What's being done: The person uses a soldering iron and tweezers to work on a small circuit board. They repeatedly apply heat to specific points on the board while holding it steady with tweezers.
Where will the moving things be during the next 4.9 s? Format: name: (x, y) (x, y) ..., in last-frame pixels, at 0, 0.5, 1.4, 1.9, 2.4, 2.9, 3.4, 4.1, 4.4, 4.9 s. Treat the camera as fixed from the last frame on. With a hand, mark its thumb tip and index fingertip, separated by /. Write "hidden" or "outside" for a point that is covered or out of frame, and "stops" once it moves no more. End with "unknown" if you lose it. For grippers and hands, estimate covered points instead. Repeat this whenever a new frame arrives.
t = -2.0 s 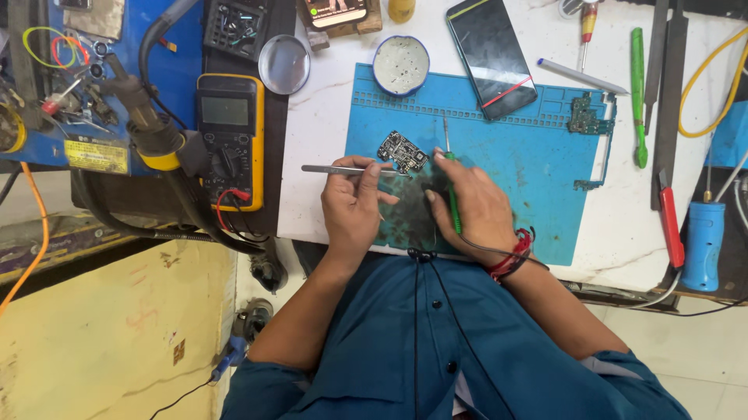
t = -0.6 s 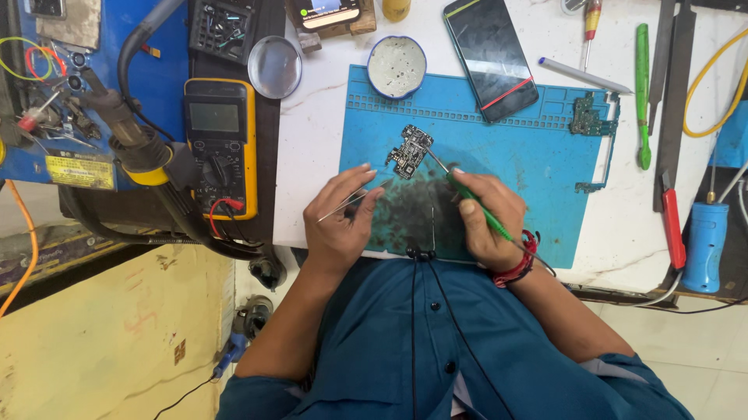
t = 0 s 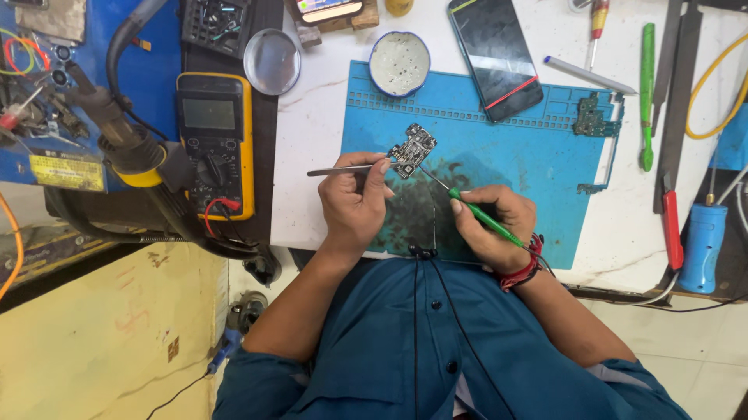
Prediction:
right hand: (458, 203)/(465, 196) (451, 206)/(457, 199) (450, 207)/(457, 201) (450, 206)/(456, 200) stops

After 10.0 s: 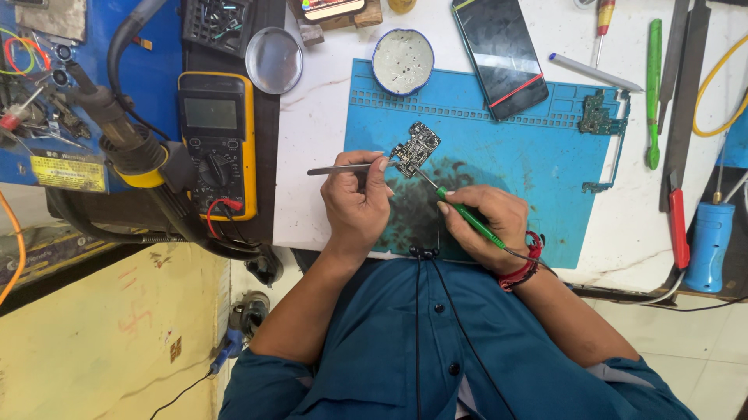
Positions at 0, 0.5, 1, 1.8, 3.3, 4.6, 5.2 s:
right hand: (446, 206)/(451, 196) (446, 207)/(450, 197) (454, 205)/(461, 199) (455, 203)/(460, 199) (454, 202)/(460, 198) (457, 196)/(464, 190) (457, 196)/(464, 190)

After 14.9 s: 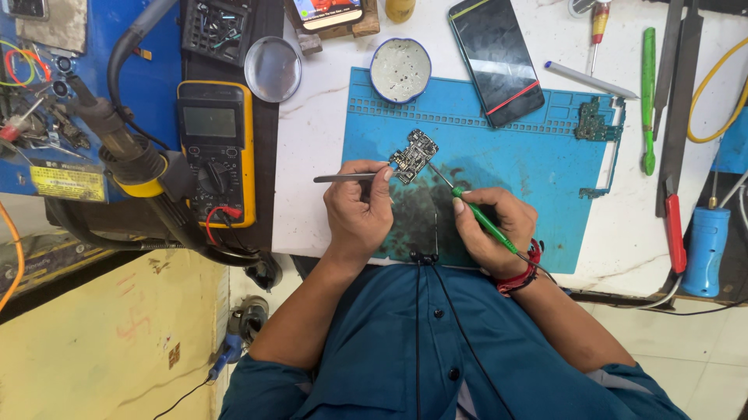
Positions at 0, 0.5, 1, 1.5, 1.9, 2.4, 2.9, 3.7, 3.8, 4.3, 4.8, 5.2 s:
metal tweezers: (355, 177) (355, 178) (355, 177) (346, 184) (345, 186) (343, 189) (364, 187) (372, 191) stops
green soldering iron: (476, 211) (476, 211) (480, 210) (469, 195) (458, 190) (456, 197) (487, 201) (486, 227) stops
small black circuit board: (414, 156) (414, 156) (414, 156) (421, 169) (425, 183) (421, 187) (425, 179) stops
left hand: (389, 170)/(383, 169) (389, 170)/(383, 168) (389, 170)/(383, 168) (377, 178)/(372, 167) (372, 178)/(367, 169) (375, 184)/(368, 172) (399, 181)/(395, 177) (408, 183)/(402, 178) stops
right hand: (459, 201)/(466, 197) (461, 200)/(467, 196) (465, 199)/(471, 194) (432, 210)/(453, 172) (408, 210)/(446, 160) (427, 208)/(442, 170) (477, 200)/(485, 179) (466, 213)/(477, 213) stops

